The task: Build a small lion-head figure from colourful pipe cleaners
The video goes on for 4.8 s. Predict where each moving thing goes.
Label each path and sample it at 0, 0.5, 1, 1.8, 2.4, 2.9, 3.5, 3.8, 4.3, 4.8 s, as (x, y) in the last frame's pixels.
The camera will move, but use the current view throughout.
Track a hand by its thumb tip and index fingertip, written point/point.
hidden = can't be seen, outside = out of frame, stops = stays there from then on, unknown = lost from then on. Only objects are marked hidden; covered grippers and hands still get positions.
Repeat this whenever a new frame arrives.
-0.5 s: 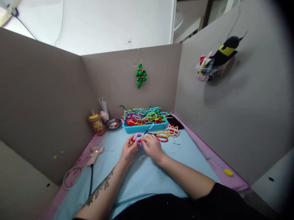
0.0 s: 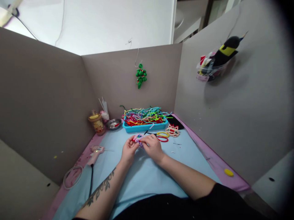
left hand: (139, 144)/(135, 137) (139, 144)/(135, 137) (138, 143)/(135, 137) (132, 141)/(131, 134) (134, 141)/(133, 134) (131, 140)/(130, 134) (136, 143)/(133, 135) (139, 146)/(133, 134) (138, 144)/(132, 134) (138, 150)/(133, 141)
right hand: (143, 141)/(139, 142) (143, 142)/(139, 143) (143, 141)/(138, 142) (143, 141)/(140, 138) (142, 142)/(140, 142) (141, 143)/(146, 136) (142, 141)/(145, 134) (143, 142)/(145, 134) (144, 144)/(145, 134) (144, 147)/(143, 143)

